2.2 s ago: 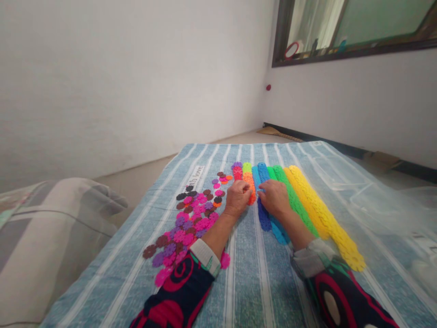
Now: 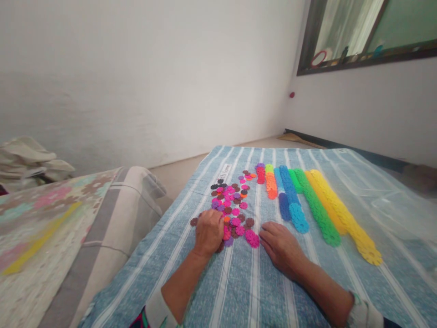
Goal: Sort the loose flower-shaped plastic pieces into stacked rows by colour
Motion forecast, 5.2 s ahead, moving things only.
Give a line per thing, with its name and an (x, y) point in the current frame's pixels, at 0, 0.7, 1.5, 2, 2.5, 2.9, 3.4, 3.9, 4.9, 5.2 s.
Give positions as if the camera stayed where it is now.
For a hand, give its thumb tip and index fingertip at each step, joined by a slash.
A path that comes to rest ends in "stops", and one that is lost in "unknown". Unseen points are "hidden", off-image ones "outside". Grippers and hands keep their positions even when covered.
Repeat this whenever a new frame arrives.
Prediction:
orange flower piece: (226, 219) (226, 219) (262, 199) (269, 187) hidden hidden hidden hidden hidden hidden
orange flower piece: hidden hidden hidden hidden hidden hidden (221, 198) (270, 189) hidden hidden
left hand: (221, 217)/(224, 220) (223, 222)/(225, 221) (259, 199)/(259, 202) (265, 190)/(269, 190) (221, 204)/(222, 206) (220, 204)/(219, 207) (219, 199)/(219, 199) (267, 192)/(270, 196) (242, 194)/(240, 195) (241, 195)/(241, 193)

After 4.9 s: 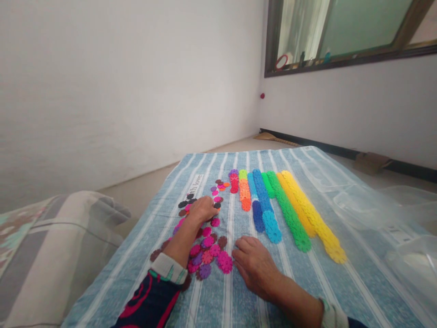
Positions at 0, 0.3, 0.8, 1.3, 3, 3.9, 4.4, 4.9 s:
orange flower piece: (217, 210) (217, 209) (226, 202) (246, 201) hidden hidden hidden hidden
orange flower piece: (222, 189) (222, 189) (222, 189) (222, 189) hidden (231, 192) hidden hidden
orange flower piece: (227, 185) (227, 185) (227, 185) (227, 185) (227, 185) (227, 185) (232, 191) (238, 198)
left hand: (215, 212)/(213, 213) (214, 212)/(214, 211) (220, 204)/(222, 206) (242, 204)/(246, 206) unknown

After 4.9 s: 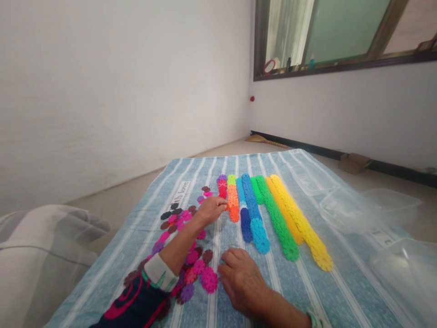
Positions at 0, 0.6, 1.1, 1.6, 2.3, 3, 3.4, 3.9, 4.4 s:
orange flower piece: hidden hidden hidden (176, 220) (177, 218) (179, 218) (190, 215) (236, 218) hidden
left hand: (224, 206)/(228, 210) (227, 215)/(231, 214) (172, 221)/(170, 226) (175, 216)/(178, 216) (179, 219)/(175, 223) (175, 217)/(179, 217) (188, 213)/(189, 214) (231, 219)/(235, 222) (198, 209)/(200, 210)

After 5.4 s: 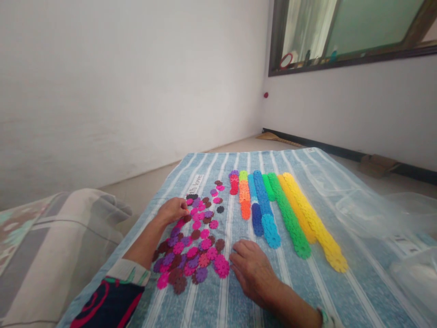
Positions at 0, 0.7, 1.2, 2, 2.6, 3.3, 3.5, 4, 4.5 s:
orange flower piece: hidden (229, 212) (246, 212) hidden hidden hidden hidden hidden hidden
left hand: (186, 213)/(185, 214) (224, 210)/(228, 211) (240, 214)/(244, 216) (244, 218)/(242, 216) (248, 217)/(245, 215) (218, 214)/(217, 215) (200, 212)/(200, 214) (196, 215)/(199, 212) (198, 217)/(199, 213)

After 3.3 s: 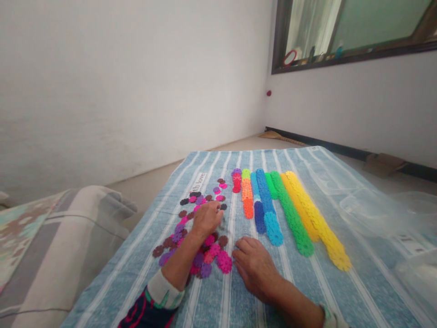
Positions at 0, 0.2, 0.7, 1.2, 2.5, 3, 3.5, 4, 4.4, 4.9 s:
pink flower piece: hidden hidden hidden hidden (200, 213) (198, 213) (216, 206) (234, 194) (235, 197) (235, 198)
left hand: (220, 211)/(220, 212) (203, 209)/(203, 211) (199, 212)/(201, 209) (201, 214)/(201, 210) (197, 209)/(198, 212) (195, 208)/(196, 212) (213, 205)/(214, 208) (230, 195)/(233, 197) stops

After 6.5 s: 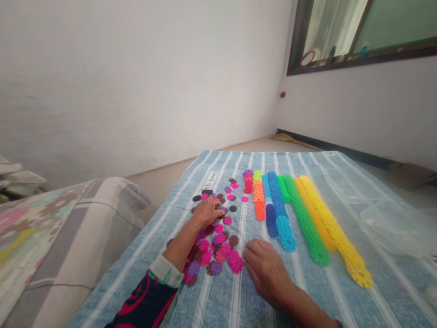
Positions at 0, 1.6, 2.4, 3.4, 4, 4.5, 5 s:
left hand: (222, 212)/(219, 213) (214, 209)/(218, 208) (209, 221)/(211, 224) (211, 223)/(211, 225) (194, 209)/(197, 210) (196, 199)/(196, 199) (199, 202)/(197, 199)

